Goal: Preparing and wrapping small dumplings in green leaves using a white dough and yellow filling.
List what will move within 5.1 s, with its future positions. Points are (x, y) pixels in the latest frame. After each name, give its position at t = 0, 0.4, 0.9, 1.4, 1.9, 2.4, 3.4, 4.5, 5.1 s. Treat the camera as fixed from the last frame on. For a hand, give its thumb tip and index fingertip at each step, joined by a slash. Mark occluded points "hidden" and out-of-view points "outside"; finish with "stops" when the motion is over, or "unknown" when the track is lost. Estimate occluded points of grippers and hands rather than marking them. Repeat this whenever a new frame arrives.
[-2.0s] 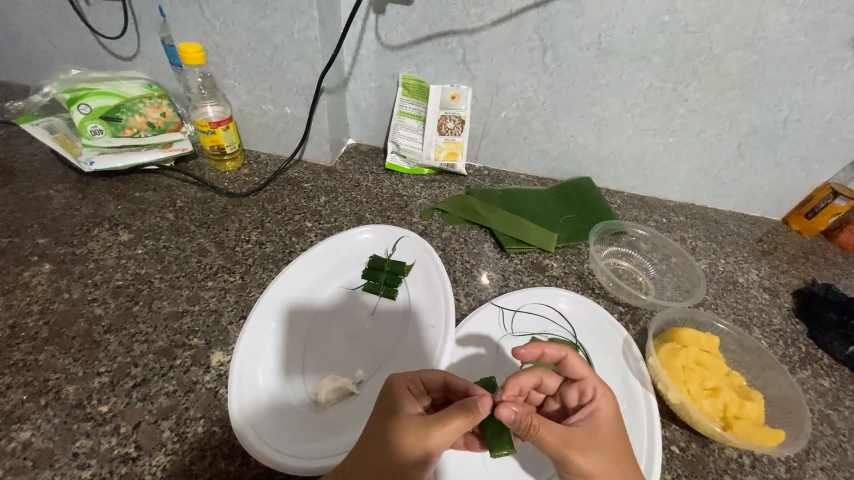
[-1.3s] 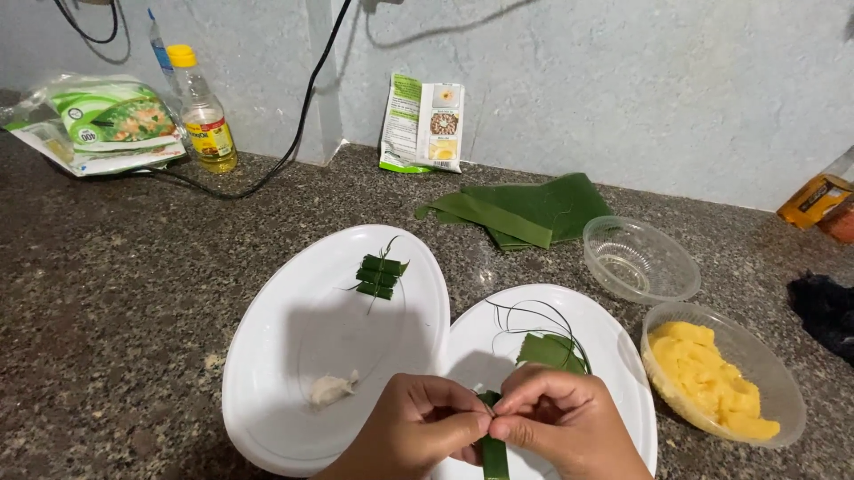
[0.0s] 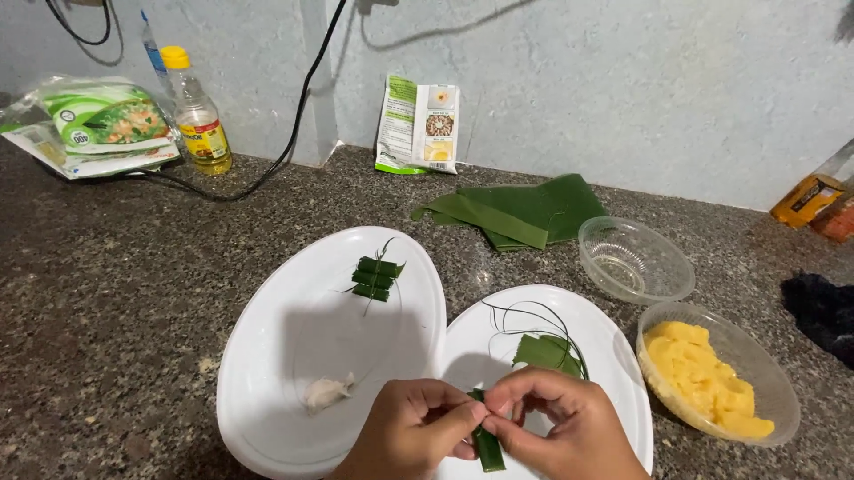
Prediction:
rolled green leaf parcel: (484, 433) (489, 423) (487, 418) (488, 446) (489, 454) (478, 447) (472, 403) (487, 399) (487, 394)
left hand: (483, 412)/(484, 428) (472, 387)/(484, 403) (474, 407)/(480, 397) (476, 435)/(472, 433) (469, 440)/(463, 433) (462, 419)/(462, 423) (451, 390)/(434, 405) (467, 405)/(465, 410) (475, 394)/(481, 401)
right hand: (482, 423)/(486, 405) (494, 414)/(490, 406) (498, 425)/(489, 406) (503, 441)/(485, 425) (496, 438)/(484, 429) (496, 445)/(489, 433) (493, 411)/(493, 411) (485, 406)/(498, 410) (495, 396)/(500, 406)

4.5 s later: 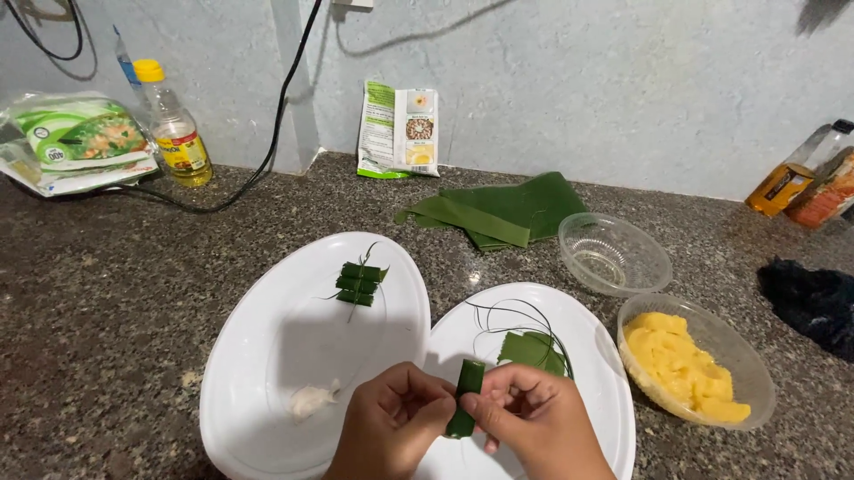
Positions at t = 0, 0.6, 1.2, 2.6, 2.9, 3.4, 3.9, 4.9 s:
rolled green leaf parcel: (466, 397) (467, 393) (462, 384) (458, 402) (459, 412) (461, 429) (479, 394) (462, 388)
left hand: (447, 404)/(444, 409) (454, 393)/(461, 399) (445, 388)/(451, 393) (449, 390)/(449, 381) (451, 395)/(452, 394) (454, 401)/(454, 407) (467, 410)/(466, 412) (443, 386)/(450, 388)
right hand: (464, 404)/(477, 407) (475, 394)/(480, 404) (485, 382)/(477, 390) (465, 402)/(467, 411) (468, 395)/(469, 403) (470, 394)/(469, 403) (500, 368)/(499, 377) (475, 384)/(474, 399)

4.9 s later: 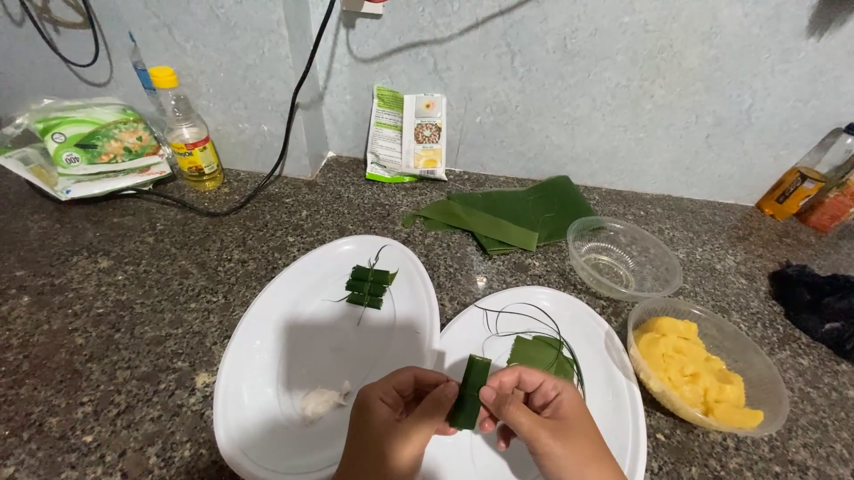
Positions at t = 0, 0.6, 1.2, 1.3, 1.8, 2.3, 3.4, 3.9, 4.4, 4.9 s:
rolled green leaf parcel: (470, 392) (470, 391) (394, 272) (366, 307) stops
small green leaf square: (540, 357) (540, 357) (540, 357) (540, 357) (540, 357) (545, 360) (550, 357) (477, 414) (441, 420) (436, 420)
white plastic spoon: hidden hidden (531, 415) (531, 415) (531, 415) (531, 415) (531, 415) (531, 415) (531, 415) (590, 314)
left hand: (451, 390)/(458, 392) (460, 397)/(460, 399) (392, 362)/(414, 369) (410, 362)/(428, 383) (435, 377)/(441, 393) (448, 391)/(459, 413) (455, 399)/(464, 423) (416, 369)/(502, 387) (442, 405)/(465, 368) (429, 412)/(453, 375)
right hand: (483, 389)/(482, 404) (473, 406)/(480, 412) (398, 271)/(396, 272) (385, 267)/(385, 269) (534, 321)/(532, 331) (548, 390)/(557, 357) (552, 362)/(551, 350) (496, 448)/(482, 420) (586, 417)/(528, 398) (609, 347)/(601, 334)

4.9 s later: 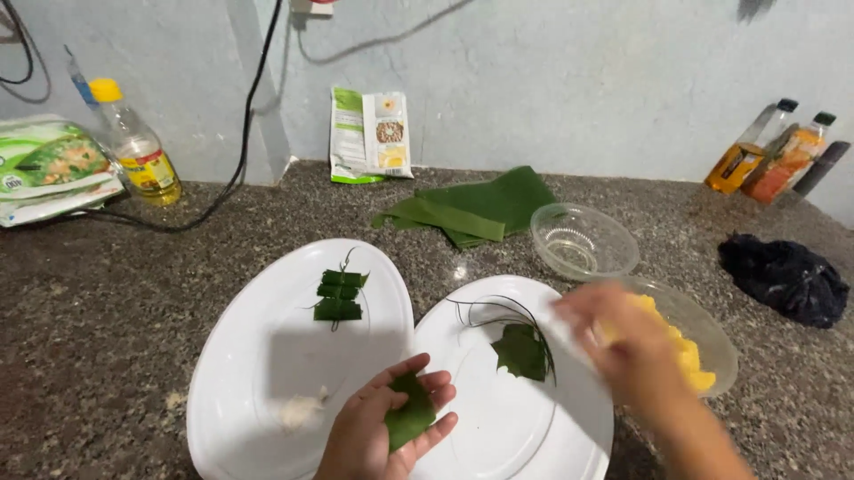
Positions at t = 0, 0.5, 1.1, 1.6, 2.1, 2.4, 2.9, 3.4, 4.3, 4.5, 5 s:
small green leaf square: (408, 411) (405, 409) (401, 409) (402, 400) (400, 399) (403, 397) (411, 400) (408, 406) (432, 423) (430, 424) (438, 431)
white plastic spoon: (551, 293) (589, 218) (606, 199) (460, 398) (495, 380) (497, 382) (477, 410) (505, 409) (494, 411) (512, 386) (513, 380)
left hand: (401, 404)/(423, 365) (409, 428)/(426, 366) (369, 354)/(429, 353) (354, 354)/(431, 344) (355, 363)/(419, 348) (353, 362)/(424, 347) (364, 367)/(434, 351) (367, 370)/(428, 354) (384, 379)/(458, 369) (376, 380)/(453, 366) (352, 386)/(453, 370)
right hand: (566, 323)/(557, 312) (589, 216)/(587, 222) (602, 196)/(603, 201) (450, 403)/(453, 393) (481, 379)/(482, 375) (484, 383)/(481, 379) (468, 408)/(467, 402) (485, 414)/(490, 399) (477, 417)/(477, 407) (491, 387)/(498, 382) (495, 384)/(501, 378)

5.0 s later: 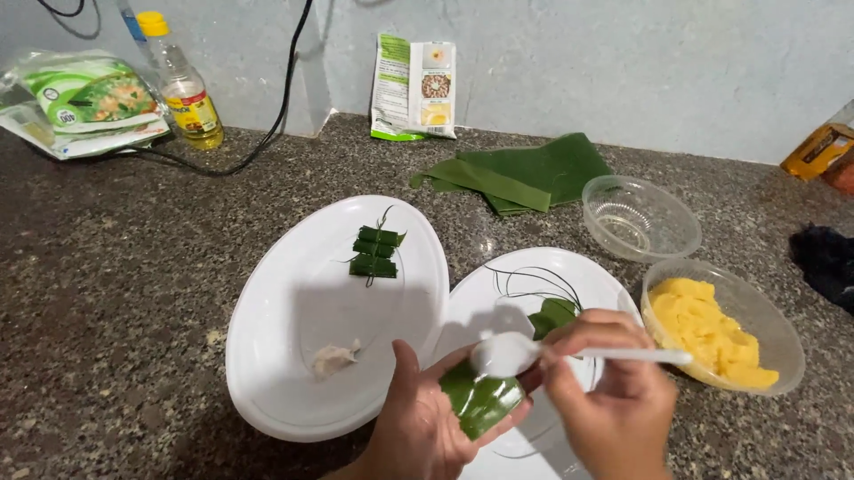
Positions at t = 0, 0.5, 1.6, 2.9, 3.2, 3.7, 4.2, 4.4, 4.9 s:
small green leaf square: (480, 396) (472, 390) (465, 388) (469, 386) (446, 369) (433, 351) (440, 358) (432, 352) (434, 346)
white plastic spoon: (570, 353) (549, 375) (547, 385) (588, 368) (523, 403) (520, 414) (523, 415) (520, 415) (537, 424)
left hand: (396, 340)/(499, 337) (395, 327)/(500, 335) (444, 346)/(500, 337) (435, 336)/(494, 328) (412, 322)/(471, 315) (399, 306)/(459, 296) (410, 316)/(465, 308) (399, 310)/(455, 296) (398, 306)/(451, 295)
right hand: (548, 356)/(556, 350) (520, 384)/(532, 369) (513, 397)/(534, 400) (555, 361)/(565, 355) (497, 407)/(498, 405) (493, 414)/(499, 412) (490, 402)/(494, 413) (486, 412)/(491, 405) (505, 403)/(503, 415)

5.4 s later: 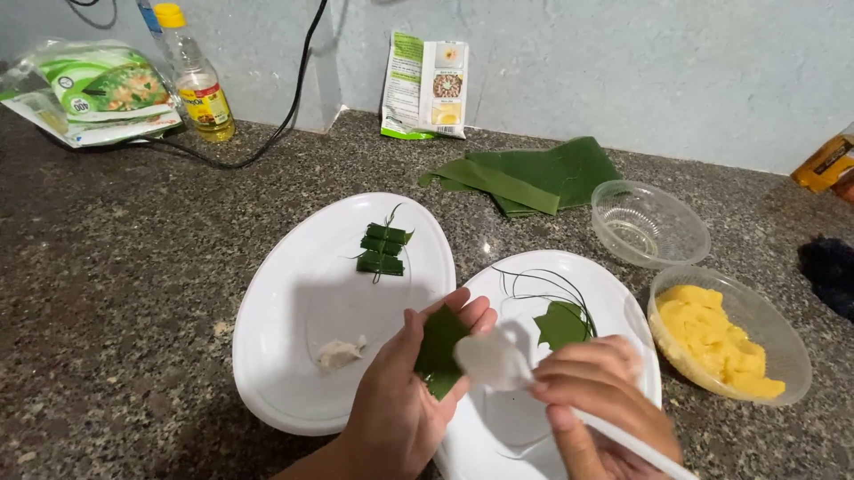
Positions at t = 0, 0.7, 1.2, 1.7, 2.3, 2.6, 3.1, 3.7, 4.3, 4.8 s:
small green leaf square: (442, 351) (468, 380) (472, 395) (477, 413) (478, 411) (475, 406) (462, 394) stops
white plastic spoon: (566, 404) (556, 378) (568, 391) (549, 388) (560, 395) (556, 398) (635, 340) (582, 380) (581, 386) (599, 380)
left hand: (410, 303)/(469, 308) (408, 317)/(498, 322) (410, 318)/(514, 345) (409, 327)/(517, 361) (411, 327)/(515, 350) (420, 327)/(511, 348) (416, 323)/(491, 329) (447, 338)/(493, 332) stops
right hand: (550, 406)/(537, 391) (545, 376)/(524, 371) (570, 388)/(544, 406) (555, 383)/(524, 394) (566, 384)/(528, 403) (557, 384)/(527, 408) (644, 335)/(624, 342) (577, 370)/(554, 381) (571, 379)/(549, 388) (600, 372)/(570, 382)

